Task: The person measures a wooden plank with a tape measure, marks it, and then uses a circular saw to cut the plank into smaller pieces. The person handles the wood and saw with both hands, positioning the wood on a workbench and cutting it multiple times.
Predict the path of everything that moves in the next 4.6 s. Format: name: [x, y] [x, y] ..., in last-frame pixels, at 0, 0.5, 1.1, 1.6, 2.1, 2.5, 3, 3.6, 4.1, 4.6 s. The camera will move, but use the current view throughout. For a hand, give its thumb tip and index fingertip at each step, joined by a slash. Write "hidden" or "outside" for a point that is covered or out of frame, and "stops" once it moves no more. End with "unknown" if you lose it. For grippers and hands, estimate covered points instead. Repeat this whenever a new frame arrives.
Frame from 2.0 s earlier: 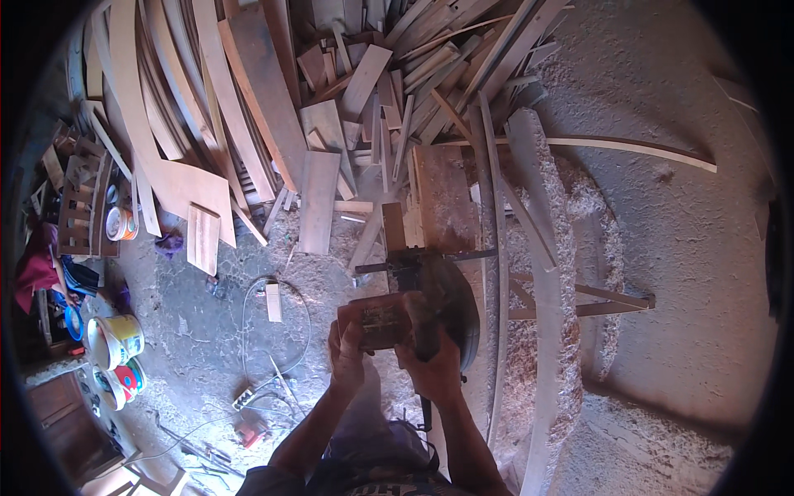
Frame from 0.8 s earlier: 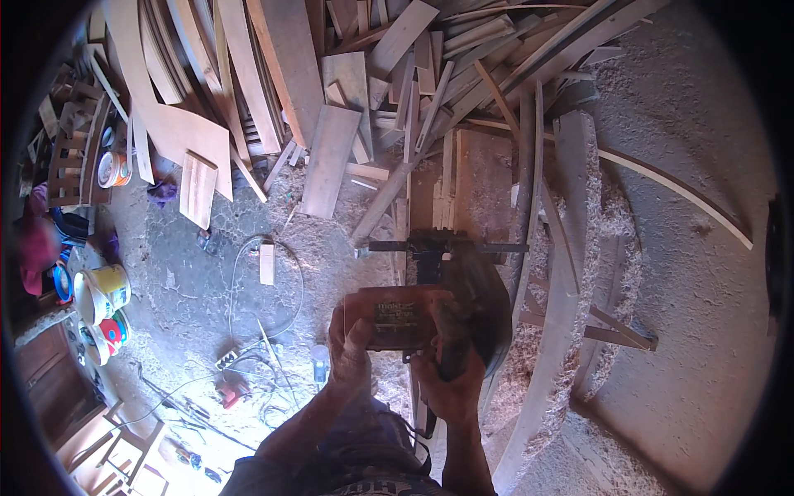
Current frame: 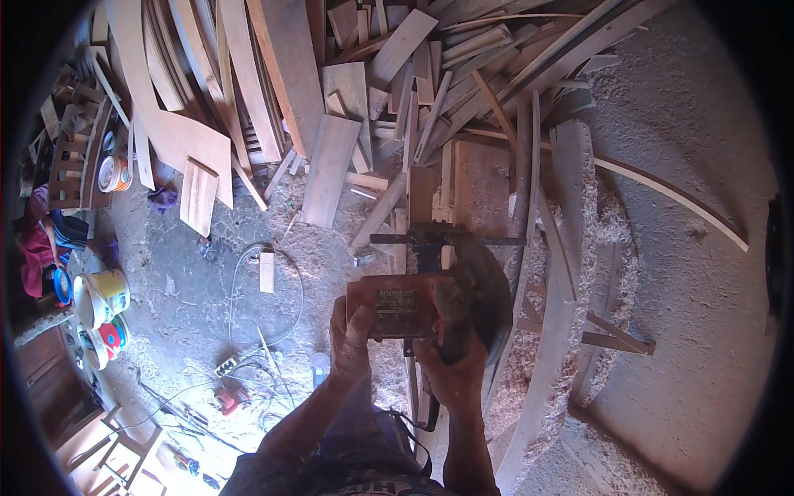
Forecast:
circular saw with red motor: [438, 301] [439, 306] [480, 372] [513, 480] outside outside outside outside outside outside
long narrow wood strip: hidden hidden hidden [427, 350] [427, 370] [409, 382] [372, 392] [442, 401] [546, 406] [537, 394]
left hand: [361, 311]/[370, 299] [361, 315]/[370, 299] [391, 368]/[396, 351] [433, 388]/[418, 392] [422, 390]/[418, 386] [416, 392]/[413, 384] [371, 382]/[372, 368] [469, 358]/[481, 327] [575, 358]/[569, 349] [561, 362]/[554, 358]
right hand: [419, 342]/[438, 316] [420, 349]/[439, 318] [463, 426]/[480, 407] outside outside outside outside outside outside outside

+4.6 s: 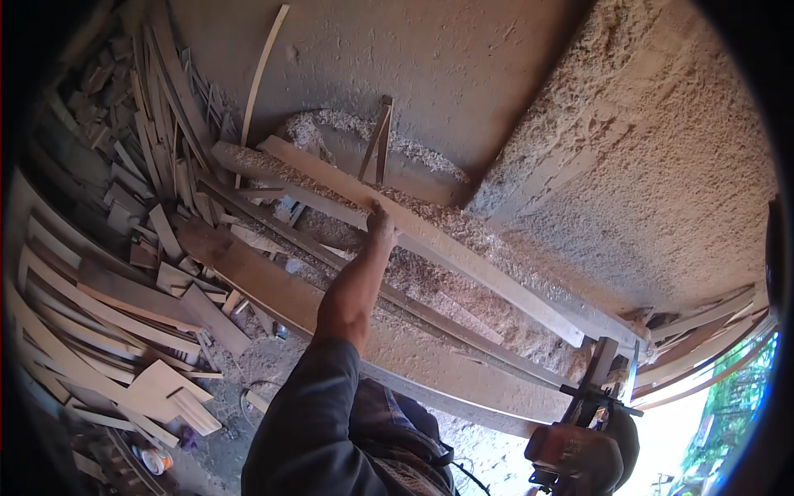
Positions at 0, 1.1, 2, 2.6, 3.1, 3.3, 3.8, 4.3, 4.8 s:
circular saw with red motor: [588, 444] [587, 440] [623, 430] [632, 443] [636, 427] [625, 434] [615, 420] [615, 421] [598, 446]
wide wooden plank: [378, 341] [378, 341] [378, 341] [378, 341] [378, 341] [378, 341] [378, 341] [427, 382] [504, 415]
long narrow wood strip: [416, 229] [407, 223] [474, 245] stops
left hand: [371, 199]/[381, 203] [362, 199]/[373, 214] [504, 408]/[517, 378] [516, 404]/[534, 380] [522, 402]/[529, 379] [509, 406]/[530, 389] [504, 405]/[497, 385] [460, 399]/[461, 398] [430, 418]/[445, 407]
right hand: [583, 458]/[603, 439] [592, 466]/[605, 448] [628, 462]/[632, 448] [635, 467]/[636, 456] [640, 451]/[642, 443] [625, 448]/[629, 434] [618, 434]/[624, 416] [620, 432]/[626, 415] [612, 460]/[612, 439]

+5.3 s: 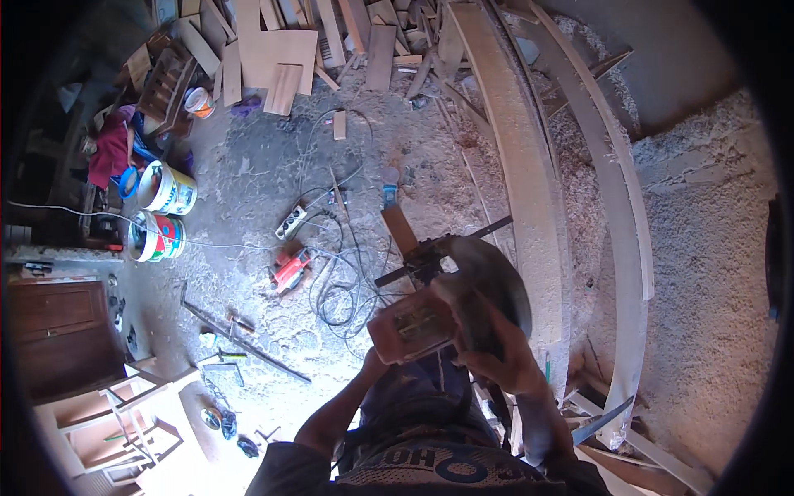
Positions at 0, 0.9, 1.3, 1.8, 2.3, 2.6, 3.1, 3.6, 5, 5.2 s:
circular saw with red motor: [449, 304] [420, 315] [440, 329] [433, 357] [437, 391] [434, 403] [429, 413] [420, 411] [596, 464] [599, 451]
small wooden block: hidden hidden hidden hidden [433, 334] [433, 344] [433, 358] [387, 326] [501, 336] [500, 339]
left hand: [391, 348]/[390, 349] [318, 335]/[324, 338] [358, 349]/[358, 352] [357, 299]/[353, 303] [425, 334]/[424, 330] [433, 356]/[437, 352] [428, 360]/[433, 351] [386, 329]/[390, 315] [497, 323]/[498, 320] [497, 321]/[497, 318]
right hand: [462, 357]/[469, 297] [400, 337]/[416, 306] [419, 337]/[438, 318] [411, 355]/[437, 346] [419, 397]/[440, 391] [418, 409]/[438, 404] [413, 418]/[432, 414] [400, 425]/[422, 415] [582, 492]/[611, 464] [585, 480]/[608, 451]

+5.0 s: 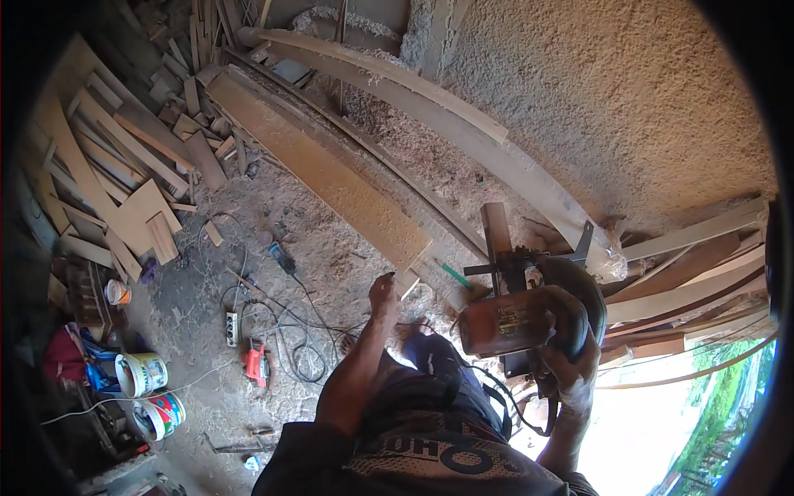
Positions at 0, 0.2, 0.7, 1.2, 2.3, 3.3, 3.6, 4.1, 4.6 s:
circular saw with red motor: [536, 312] [537, 297] [509, 288] [501, 285] [493, 290] [452, 299] [421, 294] stops
left hand: [391, 277]/[393, 275] [385, 275]/[389, 273] [389, 277]/[393, 269] [395, 267]/[398, 262] [388, 240]/[389, 237] [330, 225]/[326, 199] [363, 248]/[372, 214] [364, 237]/[371, 211] [362, 250]/[371, 212]
right hand: [552, 352]/[562, 298] [552, 336]/[554, 289] [517, 317]/[523, 271] [509, 316]/[515, 265] [508, 320]/[510, 274] [479, 337]/[478, 287] [445, 330]/[441, 283] [438, 332]/[443, 303] [435, 331]/[439, 307]

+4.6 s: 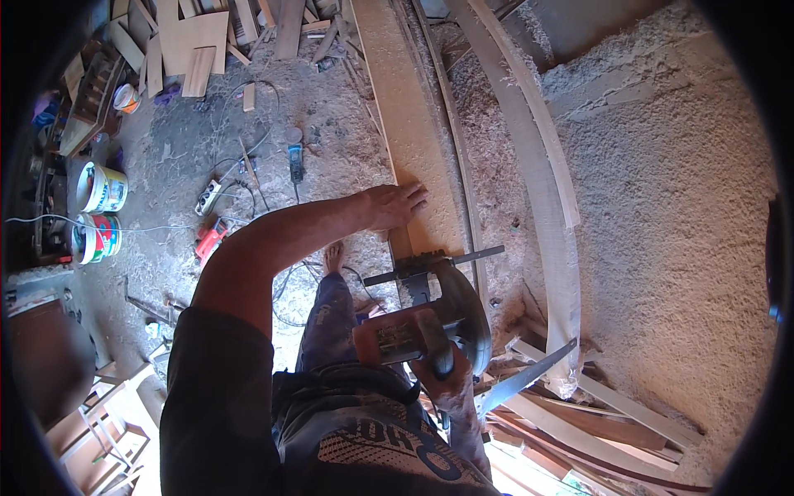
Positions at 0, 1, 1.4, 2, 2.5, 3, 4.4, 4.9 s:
circular saw with red motor: [424, 320] [425, 282] [419, 253] [407, 204] [394, 151] [381, 106] [360, 25] [351, 4]
left hand: [389, 226]/[424, 200] [388, 186]/[418, 161] [393, 163]/[414, 155] [331, 205]/[344, 223] [330, 157]/[345, 164] [321, 108]/[336, 121] [311, 31]/[324, 41] [307, 9]/[319, 18]
right hand: [414, 365]/[430, 344] [409, 328]/[423, 313] [400, 295]/[415, 282] [387, 231]/[400, 216] [375, 171]/[386, 160] [363, 114]/[375, 105] [346, 24]/[356, 22] [338, 4]/[348, 2]

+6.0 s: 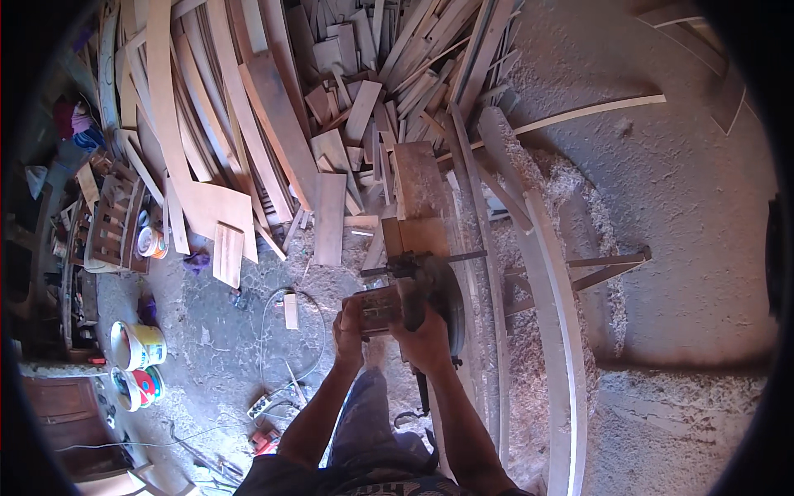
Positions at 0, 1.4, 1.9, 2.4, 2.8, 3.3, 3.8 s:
circular saw with red motor: [409, 301] [395, 218] [366, 271] [301, 371] [307, 333] [309, 294] [316, 292]
left hand: [349, 302]/[366, 300] [340, 221]/[355, 223] [298, 316]/[308, 299] [267, 419]/[277, 400] [308, 385]/[309, 379] [343, 386]/[332, 379] [341, 382]/[333, 379]
right hand: [393, 323]/[405, 305] [383, 226]/[392, 220] [354, 334]/[363, 303] [298, 414]/[295, 383] [304, 355]/[302, 331] [319, 334]/[308, 326] [330, 327]/[321, 323]

